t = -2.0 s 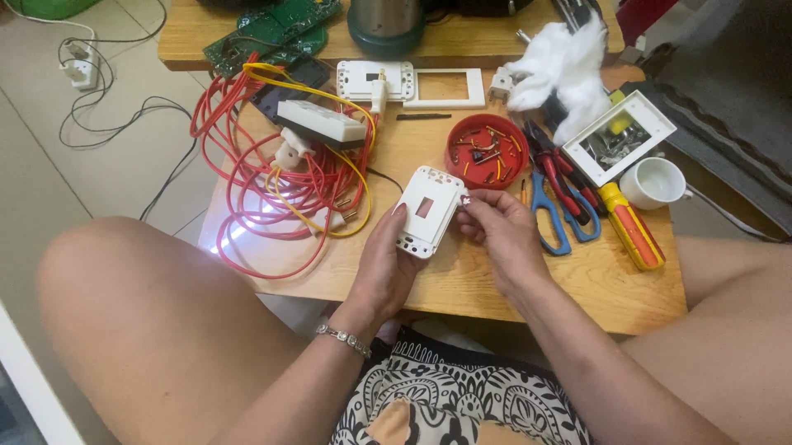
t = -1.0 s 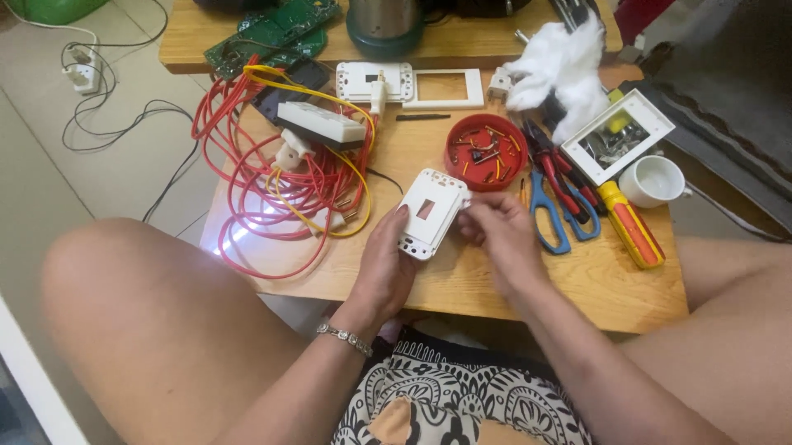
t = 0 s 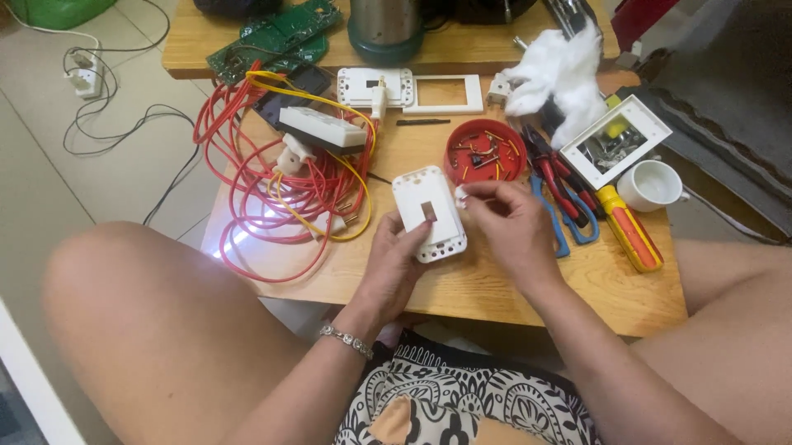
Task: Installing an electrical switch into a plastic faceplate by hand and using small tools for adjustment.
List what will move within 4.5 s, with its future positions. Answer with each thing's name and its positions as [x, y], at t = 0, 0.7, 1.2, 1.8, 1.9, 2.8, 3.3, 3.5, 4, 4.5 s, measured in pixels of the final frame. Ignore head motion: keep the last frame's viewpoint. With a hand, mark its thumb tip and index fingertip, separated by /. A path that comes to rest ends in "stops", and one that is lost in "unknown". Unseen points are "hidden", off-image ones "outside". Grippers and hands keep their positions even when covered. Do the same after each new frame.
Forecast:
white plastic switch mounting plate: [428, 214] [428, 219] [419, 207] [419, 209] [416, 208] [412, 205] stops
small white cotton wad: [460, 194] [456, 233] [457, 225] [456, 229] [447, 229] [435, 236] [437, 235] [437, 235] [439, 234] [447, 229]
left hand: [431, 220]/[420, 213] [427, 226]/[428, 213] [414, 212]/[420, 200] stops
right hand: [463, 207]/[464, 193] [464, 241]/[459, 227] [469, 229]/[461, 216] [463, 234]/[464, 227] [450, 239]/[453, 233] [440, 242]/[442, 238] [439, 242]/[439, 238] [426, 247]/[427, 243] [443, 239]/[445, 237] [455, 235]/[453, 230]

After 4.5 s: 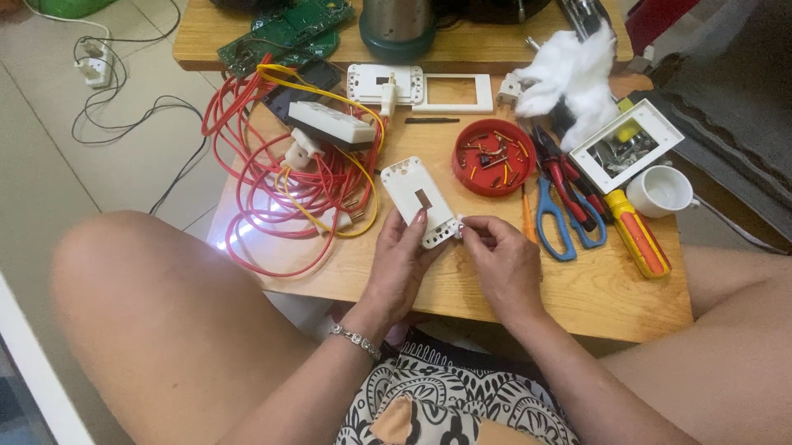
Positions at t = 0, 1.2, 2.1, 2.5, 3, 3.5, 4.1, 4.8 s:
white plastic switch mounting plate: [420, 203] [415, 202] [414, 218] [418, 221] [449, 226] [449, 238] [434, 227] [436, 226]
small white cotton wad: [457, 227] hidden [458, 230] [461, 228] [489, 209] [481, 206] [462, 220] [470, 215]
left hand: [424, 212]/[424, 196] [420, 214]/[420, 200] [437, 221]/[418, 202] [427, 212]/[418, 202] [436, 225]/[444, 217] [456, 249]/[451, 217] [438, 227]/[437, 208] [439, 227]/[437, 208]
right hand: [464, 234]/[463, 228] [450, 244]/[450, 239] [460, 236]/[461, 229] [461, 236]/[465, 226] [492, 217]/[494, 206] [485, 218]/[486, 207] [462, 227]/[464, 221] [476, 217]/[476, 212]

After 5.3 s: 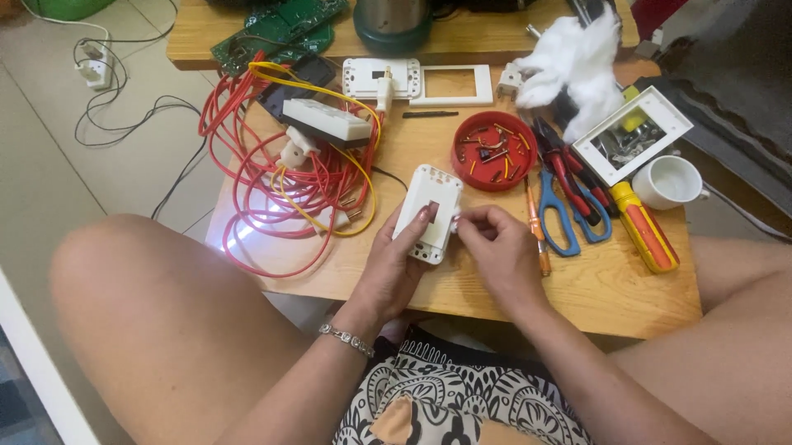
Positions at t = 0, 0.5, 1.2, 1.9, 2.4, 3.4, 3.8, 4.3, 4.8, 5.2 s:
white plastic switch mounting plate: [429, 214] [424, 207] [432, 214] [437, 220] [438, 221] [437, 218] [442, 221] [444, 222] [451, 234] [433, 220]
small white cotton wad: [454, 225] [442, 240] [450, 220] [460, 215] [469, 215] [466, 215] [474, 214] [472, 220] [478, 210] [463, 227]
left hand: [430, 213]/[432, 197] [421, 205]/[425, 194] [409, 204]/[432, 197] [418, 207]/[437, 203] [410, 208]/[431, 203] [412, 210]/[434, 209] [415, 211]/[435, 210] [416, 210]/[437, 210] [444, 229]/[448, 220] [428, 218]/[412, 199]
right hand: [459, 228]/[459, 222] [446, 243]/[447, 236] [451, 230]/[451, 216] [463, 218]/[465, 209] [472, 216]/[475, 210] [478, 214]/[477, 202] [484, 216]/[483, 204] [479, 224]/[477, 214] [484, 212]/[483, 198] [468, 232]/[462, 220]

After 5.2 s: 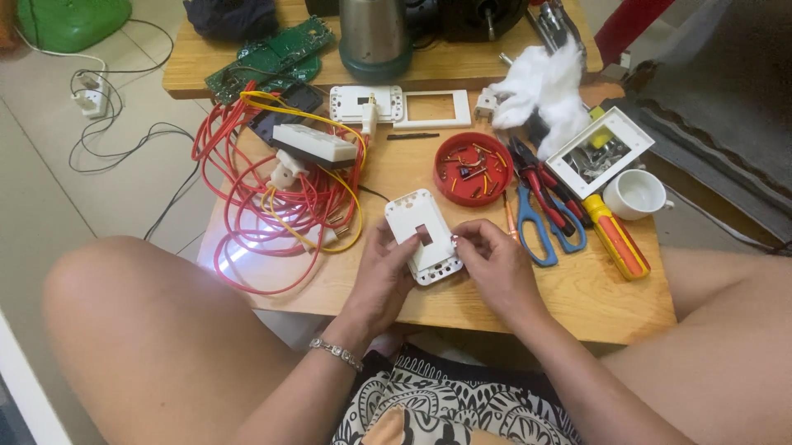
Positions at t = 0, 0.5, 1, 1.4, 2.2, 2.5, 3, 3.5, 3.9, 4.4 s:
white plastic switch mounting plate: [423, 236] [438, 248] [429, 241] [424, 241] [435, 247] [436, 251] [428, 240] [423, 238] stops
small white cotton wad: [452, 242] [465, 225] [461, 232] [458, 241] [459, 232] [453, 233] [460, 233] [457, 233] [462, 236] [477, 215]
left hand: [418, 234]/[403, 216] [431, 234]/[420, 209] [424, 230]/[428, 228] [419, 225]/[425, 228] [434, 237]/[435, 234] [439, 235]/[441, 234] [424, 228]/[426, 231] [417, 226]/[421, 229] [420, 224]/[422, 228] [380, 214]/[410, 215]
right hand: [457, 247]/[451, 236] [469, 231]/[461, 215] [471, 234]/[469, 224] [464, 245]/[462, 236] [464, 233]/[457, 224] [460, 238]/[454, 228] [465, 244]/[466, 235] [464, 241]/[463, 235] [467, 242]/[465, 237] [491, 222]/[487, 216]

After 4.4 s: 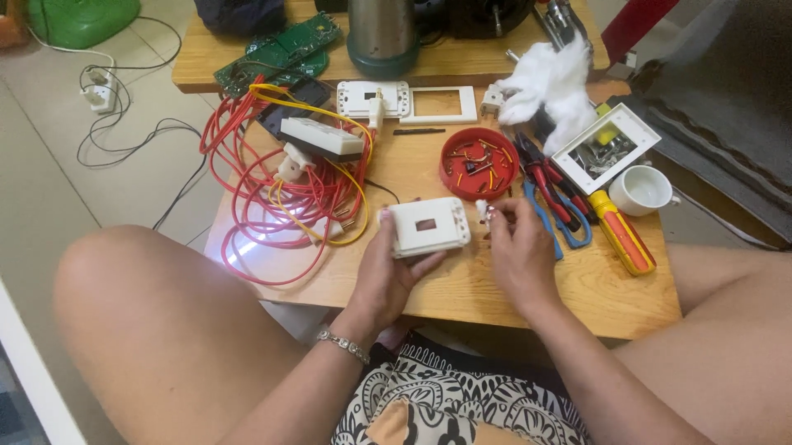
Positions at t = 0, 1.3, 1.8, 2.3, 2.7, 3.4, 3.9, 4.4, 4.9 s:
white plastic switch mounting plate: [428, 226] [420, 218] [418, 216] [411, 225] [427, 223] [427, 218] [410, 223] [406, 227] [426, 218]
small white cotton wad: [483, 209] [444, 215] [422, 221] [409, 209] [438, 196] hidden hidden hidden hidden
right hand: [497, 216]/[492, 211] [448, 219]/[451, 214] [430, 232]/[430, 224] [415, 213]/[417, 207] [445, 207]/[446, 200] [409, 243]/[413, 241] [408, 231]/[404, 223] [408, 231]/[408, 225] [412, 241]/[414, 239]

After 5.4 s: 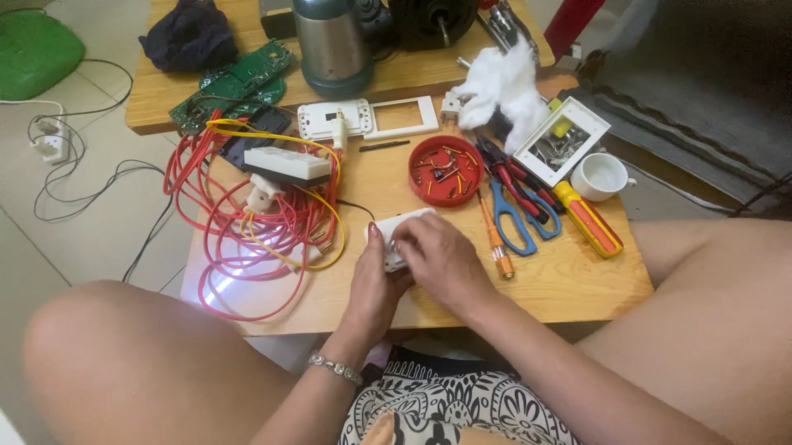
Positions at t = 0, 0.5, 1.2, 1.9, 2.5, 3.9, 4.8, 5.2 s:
white plastic switch mounting plate: [398, 232] [399, 235] [394, 232] [398, 235] [394, 230] [380, 225] [391, 234] [396, 236]
small white cotton wad: hidden hidden hidden hidden [436, 222] [409, 238] [412, 222] [423, 222]
left hand: [368, 219]/[393, 229] [378, 225]/[394, 224] [383, 228]/[389, 224] [375, 225]/[387, 223] [356, 224]/[378, 222] [347, 221]/[364, 215] [394, 235]/[362, 212] [403, 246]/[356, 211]
right hand: [400, 246]/[399, 241] [426, 247]/[423, 245] [403, 251]/[398, 245] [433, 233]/[432, 226] [445, 233]/[442, 226] [410, 238]/[410, 233] [426, 231]/[413, 221] [429, 232]/[424, 219]

